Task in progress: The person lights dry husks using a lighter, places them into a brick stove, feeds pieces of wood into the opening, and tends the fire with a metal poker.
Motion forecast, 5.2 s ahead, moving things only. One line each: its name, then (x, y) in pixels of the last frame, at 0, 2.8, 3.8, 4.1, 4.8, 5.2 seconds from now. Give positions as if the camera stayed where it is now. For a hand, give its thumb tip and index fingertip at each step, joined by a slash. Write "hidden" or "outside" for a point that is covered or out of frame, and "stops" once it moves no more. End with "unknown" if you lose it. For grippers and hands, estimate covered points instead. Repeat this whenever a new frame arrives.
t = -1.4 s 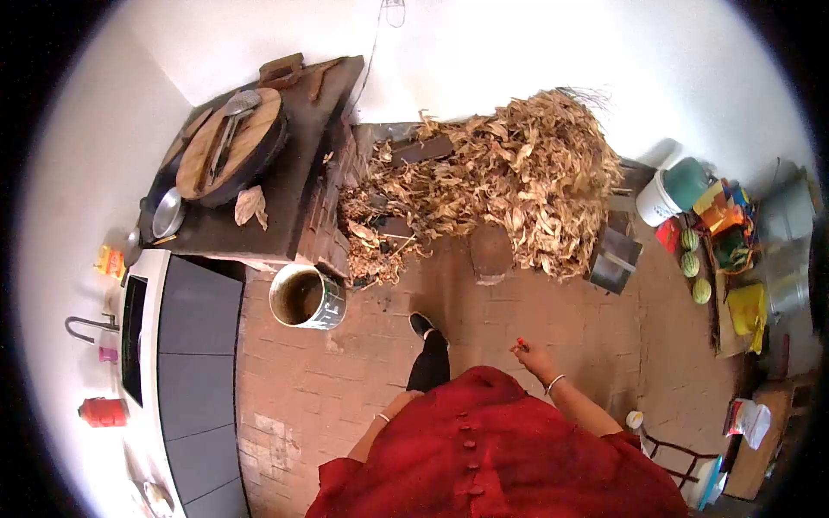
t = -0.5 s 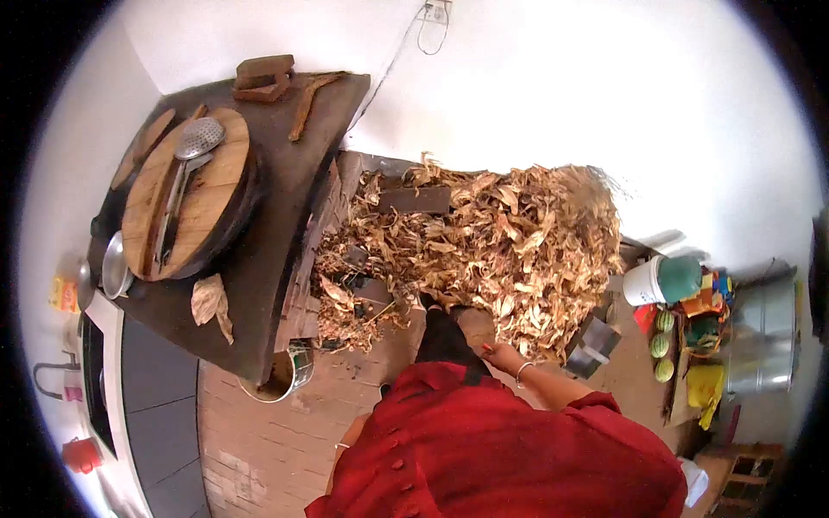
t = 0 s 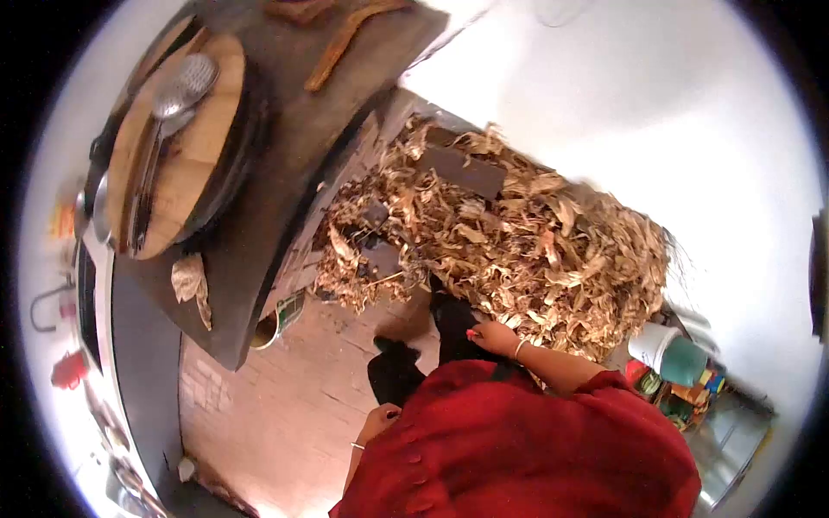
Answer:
red lighter: (471, 333) hidden (583, 237) (582, 229) (576, 223) (575, 219)
bunch of dry corn husks: (534, 189) (534, 189) (534, 189) (534, 189) (566, 208) (565, 206)
left hand: (399, 418)/(399, 413) (395, 335)/(384, 332) (390, 314)/(384, 313) (386, 320)/(381, 319) (406, 331)/(398, 328) (404, 321)/(396, 318)
right hand: (469, 339)/(472, 333) (489, 259)/(485, 253) (580, 244)/(585, 239) (581, 237)/(587, 229) (576, 229)/(580, 218) (580, 226)/(583, 217)

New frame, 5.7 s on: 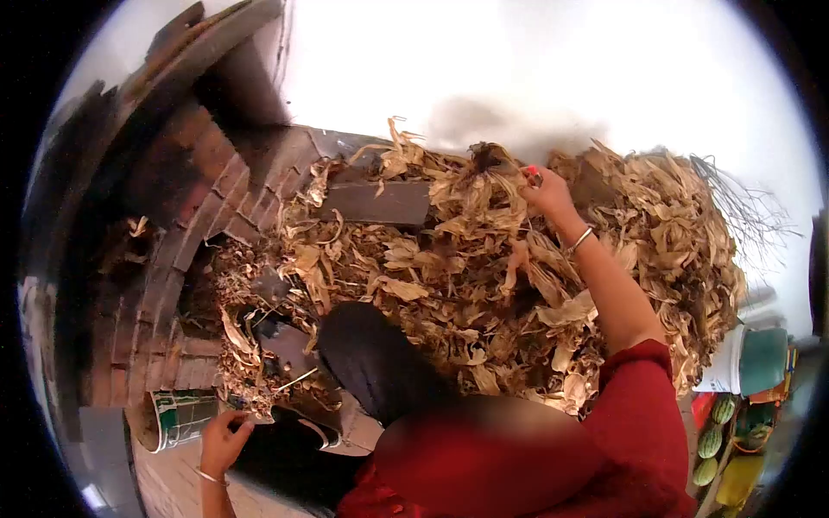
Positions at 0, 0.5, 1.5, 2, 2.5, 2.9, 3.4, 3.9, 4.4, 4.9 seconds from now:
red lighter: (532, 175) (334, 213) (239, 268) (203, 292) (194, 324) (195, 327) (209, 322) (206, 324) (207, 323) (213, 317)
bunch of dry corn husks: (490, 188) (284, 239) (202, 336) (173, 334) (141, 345) (140, 346) (163, 341) (161, 343) stops
left hand: (249, 423)/(244, 417) (266, 290)/(270, 270) (190, 365)/(195, 343) (159, 350)/(156, 338) (136, 353)/(134, 349) (139, 357)/(135, 353) (164, 358)/(144, 348) (170, 357)/(138, 348) (161, 357)/(135, 351) (157, 358)/(136, 353)
right hand: (523, 187)/(527, 171) (313, 238)/(323, 238) (220, 337)/(217, 314) (201, 317)/(204, 303) (185, 308)/(186, 324) (182, 312)/(201, 332) (196, 311)/(210, 320) (195, 313)/(207, 322) (198, 314)/(207, 320) (198, 301)/(203, 314)

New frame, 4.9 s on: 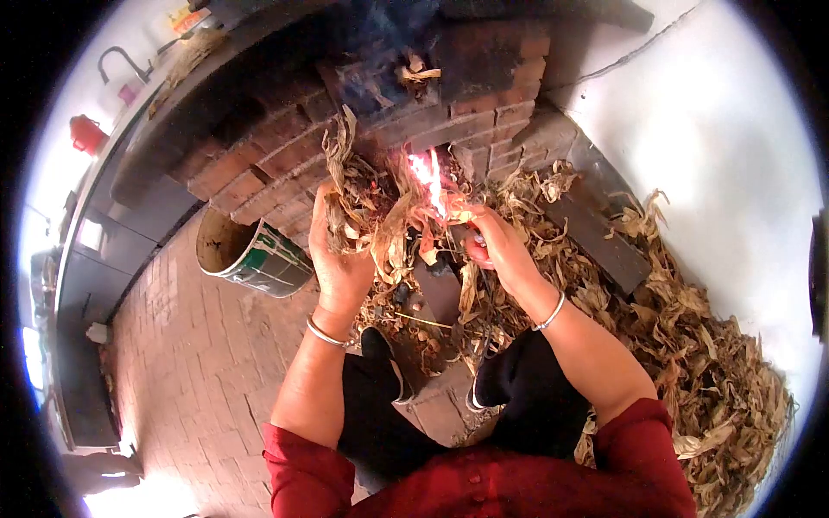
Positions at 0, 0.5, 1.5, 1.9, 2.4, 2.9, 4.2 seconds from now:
red lighter: (477, 237) (466, 223) (272, 145) (349, 213) (443, 190) (462, 123) (420, 80)
bunch of dry corn husks: (385, 205) (315, 207) (240, 251) (298, 228) (390, 131) (408, 99) (378, 87)
left hand: (382, 222)/(355, 192) (309, 219)/(276, 194) (246, 268)/(238, 251) (293, 238)/(277, 200) (401, 184)/(416, 136) (426, 190)/(439, 153) (421, 224)/(436, 190)
right hand: (477, 209)/(462, 223) (473, 207)/(458, 220) (276, 158)/(279, 145) (333, 237)/(343, 190) (423, 194)/(444, 153) (442, 128)/(458, 110) (401, 88)/(415, 73)

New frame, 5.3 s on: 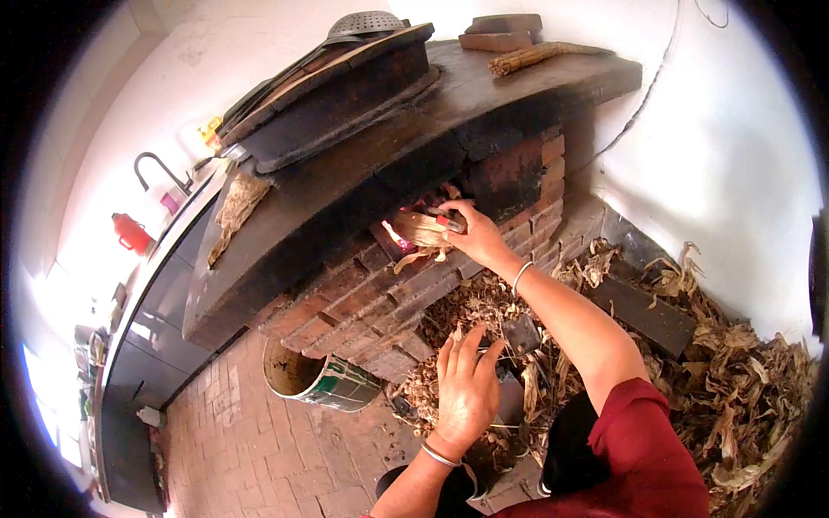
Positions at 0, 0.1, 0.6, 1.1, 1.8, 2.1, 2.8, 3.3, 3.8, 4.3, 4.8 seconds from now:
red lighter: (451, 223) (450, 223) (447, 226) (450, 234) (463, 226) (473, 217) (465, 217) (463, 211) (460, 209) (454, 209) (450, 215)
bunch of dry corn husks: (420, 232) (420, 232) (417, 230) (418, 234) (430, 228) (435, 225) (427, 229) (426, 225) (425, 225) stops
right hand: (445, 236)/(444, 207) (447, 236)/(445, 209) (449, 232)/(444, 208) (447, 242)/(447, 216) (451, 236)/(459, 213) (458, 229)/(465, 211) (451, 229)/(458, 214) (450, 225)/(457, 210) (446, 223)/(453, 209) (440, 222)/(446, 205) (437, 225)/(453, 199)

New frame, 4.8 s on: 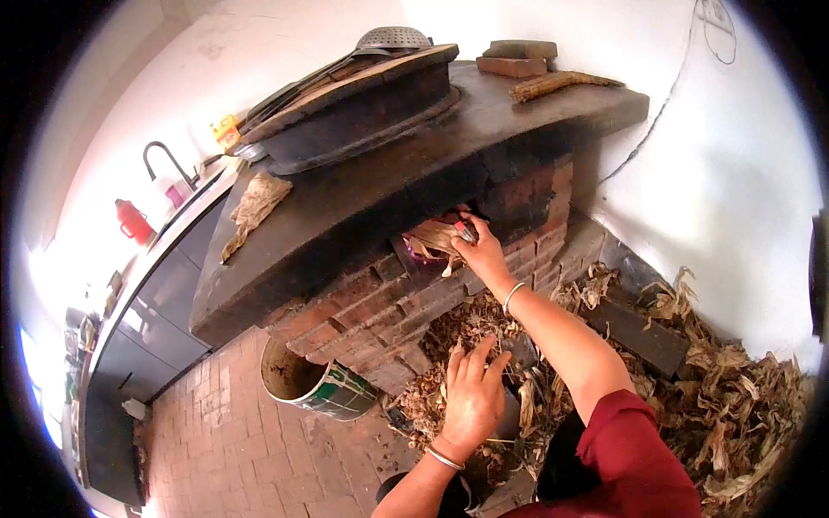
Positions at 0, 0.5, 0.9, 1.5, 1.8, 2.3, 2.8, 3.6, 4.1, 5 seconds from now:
red lighter: (464, 232) (463, 244) (457, 246) (462, 249) (466, 254) (466, 261) (468, 265) (471, 273) (451, 320) (124, 475)
bunch of dry corn husks: (434, 240) (432, 243) (428, 244) (429, 250) (431, 253) (435, 258) (436, 261) stops
left hand: (495, 377)/(504, 353) (497, 378)/(506, 354) (498, 377)/(508, 354) (498, 374)/(507, 353) (499, 375)/(508, 354) (499, 377)/(508, 354) (499, 375)/(509, 354) (476, 356)/(473, 340) (455, 346)/(460, 338) (134, 483)/(129, 462)
right hand: (451, 241)/(467, 217) (455, 248)/(473, 225) (452, 249)/(472, 224) (455, 259)/(474, 230) (458, 262)/(476, 231) (458, 271)/(474, 238) (459, 273)/(478, 239) (472, 281)/(473, 265) (458, 319)/(442, 317) (475, 312)/(474, 303)

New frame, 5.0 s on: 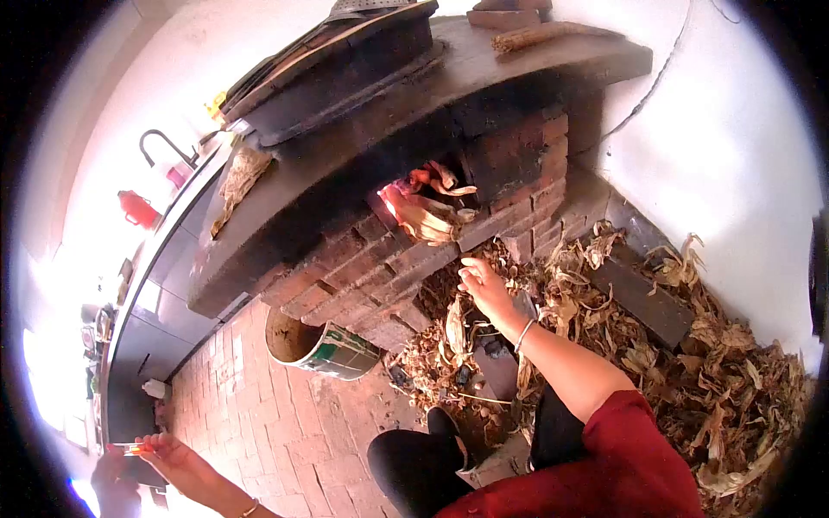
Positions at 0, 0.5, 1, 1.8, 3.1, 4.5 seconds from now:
long pale corn husk: (455, 328) (455, 328) (453, 325) (448, 317) (406, 202) (419, 202)
left hand: (143, 454)/(138, 436) (149, 453)/(145, 435) (385, 341)/(387, 333) (397, 342)/(398, 334) (411, 336)/(415, 328) (415, 338)/(418, 327)
right hand: (463, 271)/(463, 261) (469, 288)/(471, 277) (458, 355)/(453, 343) (460, 342)/(455, 331) (437, 202)/(423, 189) (437, 198)/(434, 183)

